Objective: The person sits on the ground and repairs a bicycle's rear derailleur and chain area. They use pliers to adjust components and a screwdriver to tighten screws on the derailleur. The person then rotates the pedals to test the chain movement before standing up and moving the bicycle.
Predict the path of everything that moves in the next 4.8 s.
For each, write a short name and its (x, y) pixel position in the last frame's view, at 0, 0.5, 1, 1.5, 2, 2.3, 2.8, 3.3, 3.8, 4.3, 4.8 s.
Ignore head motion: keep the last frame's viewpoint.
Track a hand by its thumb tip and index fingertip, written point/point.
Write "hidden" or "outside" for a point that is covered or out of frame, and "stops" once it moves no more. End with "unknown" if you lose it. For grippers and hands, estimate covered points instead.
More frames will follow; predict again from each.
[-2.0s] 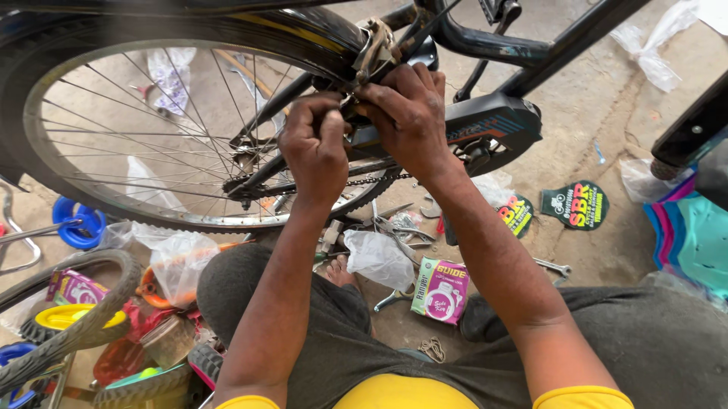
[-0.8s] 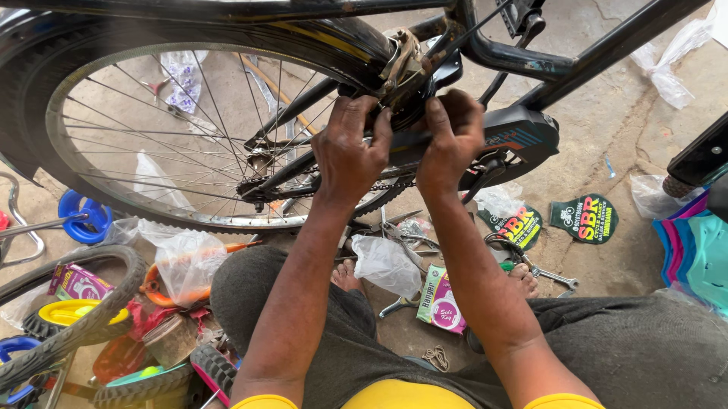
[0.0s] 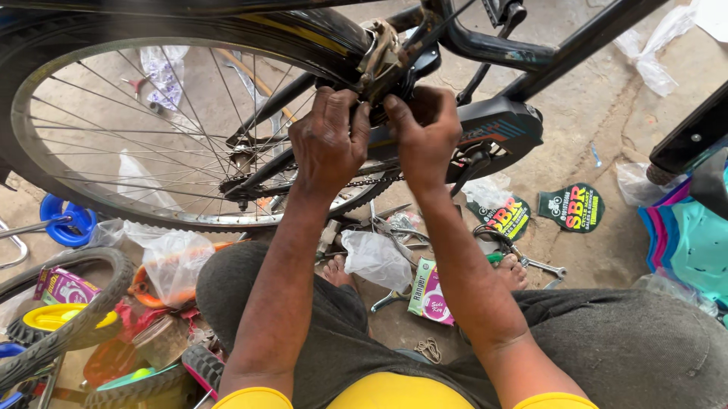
red screwdriver: (435, 222) (435, 222) (435, 222) (442, 228) (448, 234) (462, 191) (440, 181) (439, 182) (441, 190) (448, 197) (438, 203)
black bicycle ring lock: (396, 83) (391, 100) (388, 102) (385, 105) (387, 92) (396, 96) (401, 90) (402, 92) (407, 94) (399, 94) (404, 100)
left hand: (363, 104)/(352, 97) (363, 104)/(353, 95) (375, 113)/(368, 110) (362, 107)/(350, 100) (367, 106)/(355, 96) (369, 112)/(360, 100) (368, 109)/(360, 98) (369, 113)/(361, 100) (370, 114)/(364, 102) (365, 112)/(359, 98) (405, 176)/(414, 166)
right hand: (389, 100)/(407, 94) (382, 158)/(375, 142) (399, 232)/(393, 225) (437, 217)/(441, 211) (453, 257)/(440, 232) (487, 242)/(496, 193) (462, 235)/(478, 199) (457, 235)/(473, 201) (470, 239)/(467, 205) (476, 249)/(471, 215) (474, 253)/(466, 217)

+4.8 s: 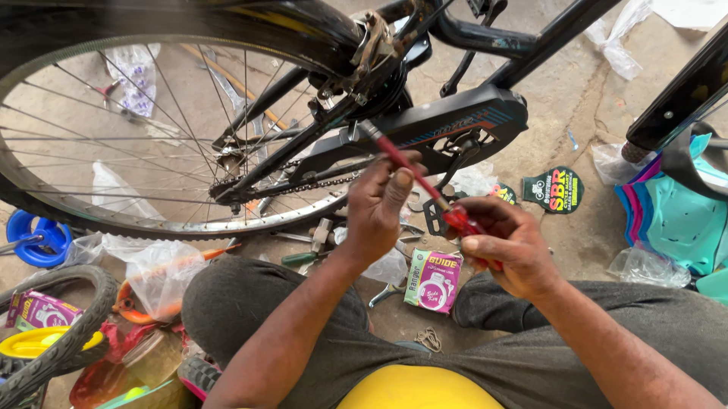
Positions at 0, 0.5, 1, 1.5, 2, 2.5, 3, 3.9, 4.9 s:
red screwdriver: (433, 193) (383, 192) (463, 199) (461, 211) hidden hidden hidden (447, 160) (434, 172)
left hand: (398, 169)/(406, 159) (290, 132)/(318, 139) (412, 201)/(412, 182) (418, 212)/(428, 201) (435, 248)/(441, 244) (415, 250)/(417, 246) (427, 212)/(423, 205) (360, 110)/(348, 92) (364, 114)/(353, 101)
right hand: (469, 241)/(458, 207) (436, 262)/(428, 221) (494, 216)/(501, 191) (491, 223)/(483, 200) (443, 257)/(451, 260) (429, 258)/(429, 258) (442, 252)/(441, 247) (471, 201)/(487, 176) (465, 211)/(460, 188)

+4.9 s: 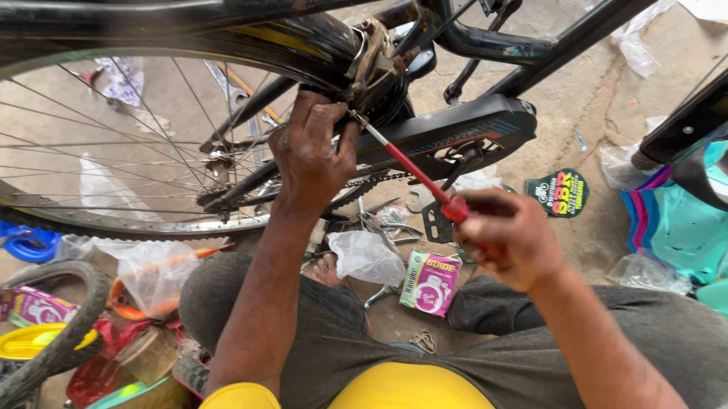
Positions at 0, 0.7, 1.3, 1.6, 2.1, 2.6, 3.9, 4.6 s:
red screwdriver: (430, 185) (426, 184) (431, 177) (429, 172) (421, 174) (418, 169) (424, 171) (425, 171)
black bicycle ring lock: (387, 98) (389, 96) (384, 88) (387, 89) (378, 88) (370, 92) stops
left hand: (357, 120)/(344, 108) (355, 118)/(344, 107) (350, 115)/(336, 103) (352, 117)/(340, 106) (349, 112)/(338, 110) (349, 114)/(339, 106) (351, 115)/(346, 106) (344, 147)/(334, 140)
right hand: (462, 225)/(459, 198) (453, 228)/(463, 194) (468, 202)/(459, 188) (465, 210)/(462, 184) (462, 202)/(458, 186) (447, 214)/(459, 181) (461, 202)/(468, 184) (453, 205)/(463, 193)

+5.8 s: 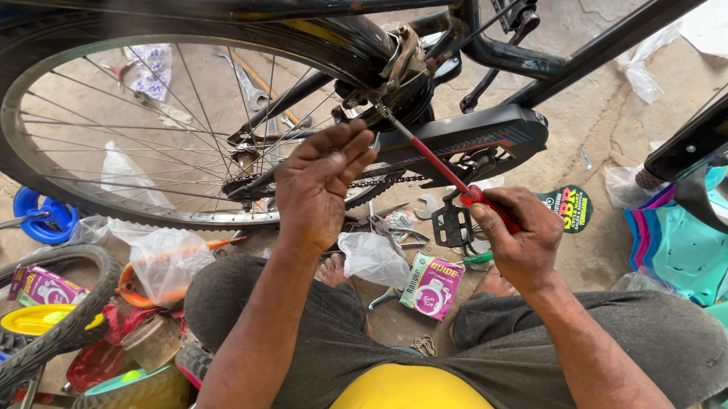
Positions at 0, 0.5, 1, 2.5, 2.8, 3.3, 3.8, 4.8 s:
left hand: (339, 154)/(346, 130) (351, 154)/(359, 132) (360, 140)/(370, 120) (368, 114)/(368, 103) (384, 136)/(363, 109) (406, 124)/(374, 102) (403, 124)/(375, 99) (395, 120)/(373, 98)
right hand: (476, 207)/(484, 196) (475, 208)/(485, 196) (476, 209)/(487, 198) (471, 214)/(482, 201) (465, 225)/(481, 200) (482, 216)/(478, 203) stops

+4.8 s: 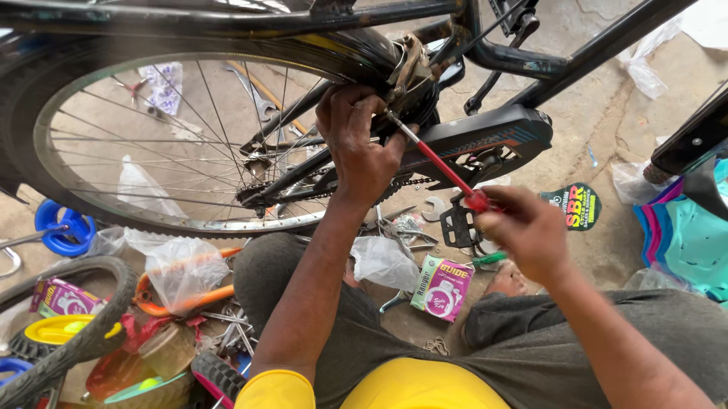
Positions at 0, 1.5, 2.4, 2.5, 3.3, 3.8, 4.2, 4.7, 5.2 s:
red screwdriver: (454, 177) (453, 180) (452, 178) (455, 176) (460, 179) (459, 174) (459, 178) (459, 179) (427, 195)
left hand: (402, 123)/(381, 103) (417, 122)/(385, 113) (414, 123)/(394, 106) (411, 123)/(394, 108) (417, 122)/(394, 109) (418, 117)/(390, 105) (416, 120)/(387, 108) (417, 122)/(388, 113) (407, 127)/(362, 87)
right hand: (484, 210)/(487, 189) (488, 206)/(489, 194) (473, 217)/(484, 192) (479, 213)/(482, 187) (479, 204)/(476, 195) (481, 200)/(484, 187) (477, 202)/(487, 188) (477, 208)/(488, 187) (444, 229)/(432, 209)

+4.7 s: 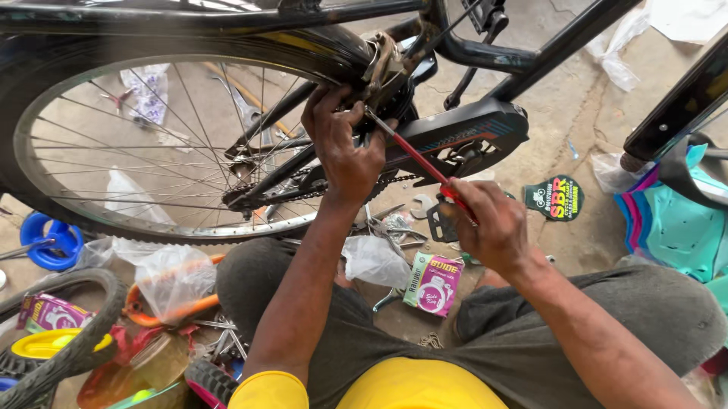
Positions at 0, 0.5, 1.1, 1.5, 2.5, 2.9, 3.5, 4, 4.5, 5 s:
red screwdriver: (430, 168) (404, 189) (359, 200) hidden hidden hidden hidden hidden hidden hidden
black bicycle ring lock: (391, 99) (382, 101) (376, 95) (373, 88) (382, 85) (379, 86) (383, 88) hidden hidden hidden
left hand: (390, 118)/(361, 110) (381, 124)/(335, 86) (365, 138)/(321, 96) (353, 125)/(325, 91) (365, 129)/(310, 74) (361, 123)/(316, 82) (368, 120)/(323, 81) (365, 121)/(320, 104) (406, 178)/(396, 159) (398, 193)/(387, 172)
right hand: (451, 197)/(460, 176) (423, 222)/(411, 204) (429, 142)/(435, 125) (424, 86)/(457, 46) (408, 72)/(413, 57) (378, 111)/(383, 72) (379, 111)/(393, 74) (399, 143)/(412, 124) (396, 225)/(390, 218) (388, 230)/(390, 212)

